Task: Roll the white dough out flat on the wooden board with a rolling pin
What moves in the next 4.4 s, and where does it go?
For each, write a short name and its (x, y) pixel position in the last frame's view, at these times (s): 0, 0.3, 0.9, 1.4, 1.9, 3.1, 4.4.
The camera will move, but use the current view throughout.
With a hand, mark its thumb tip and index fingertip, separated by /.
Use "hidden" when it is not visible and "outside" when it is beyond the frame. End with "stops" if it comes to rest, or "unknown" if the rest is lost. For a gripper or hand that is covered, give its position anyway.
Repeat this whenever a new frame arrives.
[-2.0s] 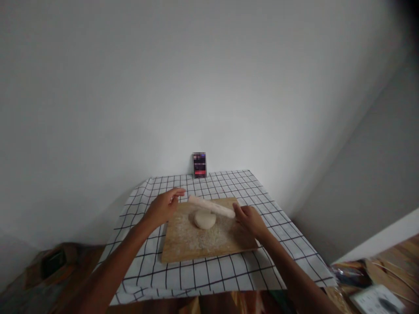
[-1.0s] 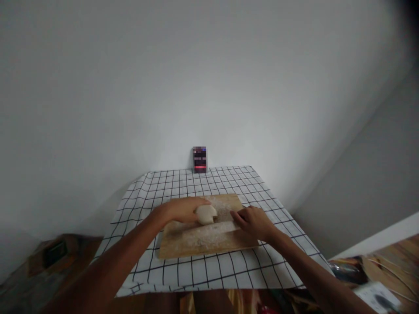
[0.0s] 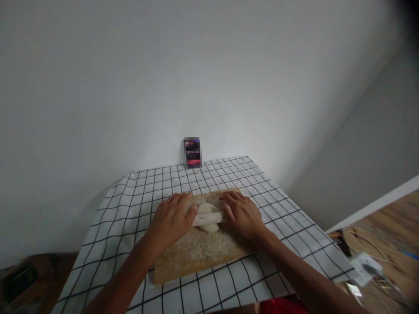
wooden rolling pin: (208, 219) (207, 224) (206, 221) (204, 213) (207, 224) (210, 231) (210, 228)
left hand: (193, 206)/(192, 194) (194, 214)/(194, 202) (190, 206)/(193, 207) (186, 200)/(191, 195) (189, 213)/(192, 196) (192, 225)/(195, 203) (196, 223)/(199, 207)
right hand: (226, 204)/(220, 201) (224, 209)/(218, 208) (222, 206)/(225, 216) (215, 193)/(212, 197) (224, 208)/(215, 204) (228, 219)/(219, 207) unknown

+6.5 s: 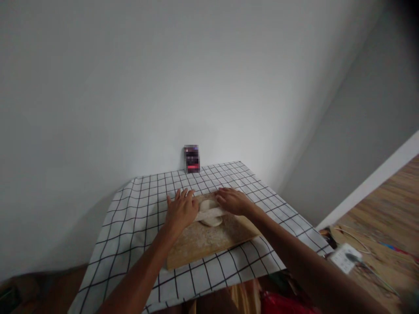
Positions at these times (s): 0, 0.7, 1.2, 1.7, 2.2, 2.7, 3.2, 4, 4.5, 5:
wooden rolling pin: (208, 214) (211, 228) (218, 230) (214, 220) (217, 224) (215, 218) (213, 219) (212, 216) (218, 222) (215, 215)
left hand: (193, 200)/(195, 192) (193, 225)/(194, 211) (200, 225)/(199, 235) (196, 213)/(198, 201) (198, 217)/(199, 204) (198, 210)/(199, 195) (200, 212)/(204, 202) (202, 204)/(204, 206) (205, 214)/(204, 201) (205, 204)/(203, 204)
right hand: (218, 196)/(214, 195) (224, 213)/(221, 210) (227, 204)/(234, 217) (226, 202)/(221, 197) (228, 207)/(223, 205) (224, 199)/(219, 195) (222, 200)/(221, 202) (220, 195)/(220, 196) (227, 205)/(223, 204) (223, 193)/(223, 196)

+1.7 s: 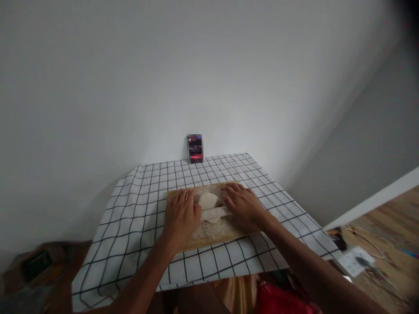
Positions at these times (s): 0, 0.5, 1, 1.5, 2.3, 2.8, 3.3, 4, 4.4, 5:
wooden rolling pin: (212, 214) (215, 217) (214, 211) (212, 213) (210, 210) (216, 216) (214, 209) (215, 207) (217, 216) (218, 225)
left hand: (194, 205)/(198, 193) (196, 210)/(198, 196) (196, 203)/(199, 187) (198, 204)/(203, 195) (200, 197)/(203, 198) (203, 207)/(203, 194) (204, 197)/(203, 197) (205, 195)/(205, 196) (207, 207)/(206, 193) (206, 219)/(202, 199)
right hand: (226, 196)/(222, 191) (227, 202)/(224, 199) (224, 193)/(220, 189) (223, 194)/(222, 196) (221, 189)/(221, 190) (227, 200)/(224, 198) (224, 187)/(224, 190) (224, 185)/(224, 188) (228, 200)/(227, 198) (227, 218)/(236, 220)

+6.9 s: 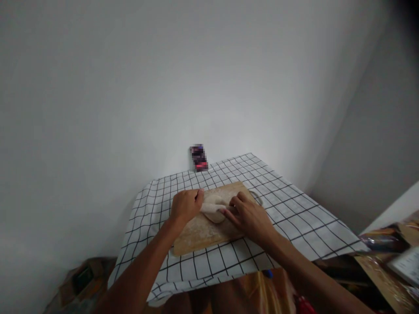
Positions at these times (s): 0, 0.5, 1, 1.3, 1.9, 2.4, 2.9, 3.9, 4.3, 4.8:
wooden rolling pin: (215, 208) (216, 211) (214, 215) (212, 216) (218, 207) (218, 208) (216, 216) (223, 215) (219, 206) (224, 210)
left hand: (202, 191)/(199, 204) (203, 193)/(206, 189) (199, 203)/(202, 195) (198, 206)/(199, 204) (210, 190)/(214, 186) (208, 194)/(211, 187) (209, 208)/(206, 197) (213, 197)/(218, 196) (209, 196)/(213, 198) (215, 199)/(212, 190)
right hand: (223, 208)/(230, 210) (229, 202)/(226, 200) (224, 210)/(223, 203) (218, 218)/(229, 212) (235, 200)/(230, 195) (231, 196)/(227, 190) (223, 211)/(227, 196) (235, 213)/(245, 209) (224, 199)/(240, 205) (234, 196)/(229, 191)

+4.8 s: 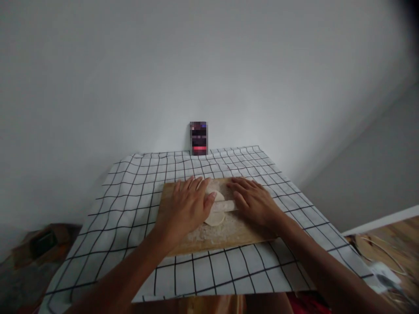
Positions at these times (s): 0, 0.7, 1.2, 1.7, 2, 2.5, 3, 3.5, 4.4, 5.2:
wooden rolling pin: (219, 207) (217, 208) (219, 204) (218, 207) (217, 208) (218, 207) (212, 203) (212, 203) (216, 219) (216, 222)
left hand: (212, 194)/(210, 181) (208, 193)/(207, 192) (206, 187)/(205, 186) (209, 196)/(207, 185) (207, 199)/(207, 186) (201, 198)/(205, 185) (194, 193)/(201, 182) (200, 193)/(203, 181) (209, 220)/(201, 195) (207, 221)/(201, 196)
right hand: (235, 192)/(228, 185) (234, 195)/(231, 196) (233, 188)/(226, 183) (235, 197)/(231, 196) (234, 197)/(235, 197) (236, 198)/(238, 205) (229, 189)/(236, 202) (227, 192)/(226, 193) (231, 216)/(228, 206) (231, 219)/(229, 208)

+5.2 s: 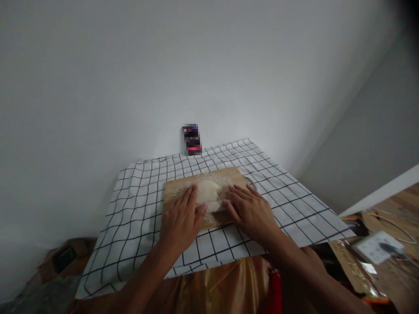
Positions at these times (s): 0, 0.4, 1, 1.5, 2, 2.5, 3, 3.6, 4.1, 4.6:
wooden rolling pin: (212, 207) (211, 200) (212, 200) (211, 203) (213, 197) stops
left hand: (205, 205)/(198, 187) (204, 196)/(195, 182) (205, 196)/(197, 180) (205, 202)/(198, 185) (204, 190)/(197, 178) (206, 193)/(199, 179) (205, 191)/(198, 178) (205, 193)/(200, 179) (208, 197)/(201, 181) (206, 191)/(200, 178)
right hand: (224, 201)/(223, 195) (219, 185)/(216, 183) (222, 185)/(217, 183) (221, 186)/(225, 190) (222, 174)/(221, 175) (225, 181)/(222, 179) (222, 179)/(217, 175) (224, 181)/(219, 177) (226, 185)/(221, 180) (223, 180)/(218, 176)

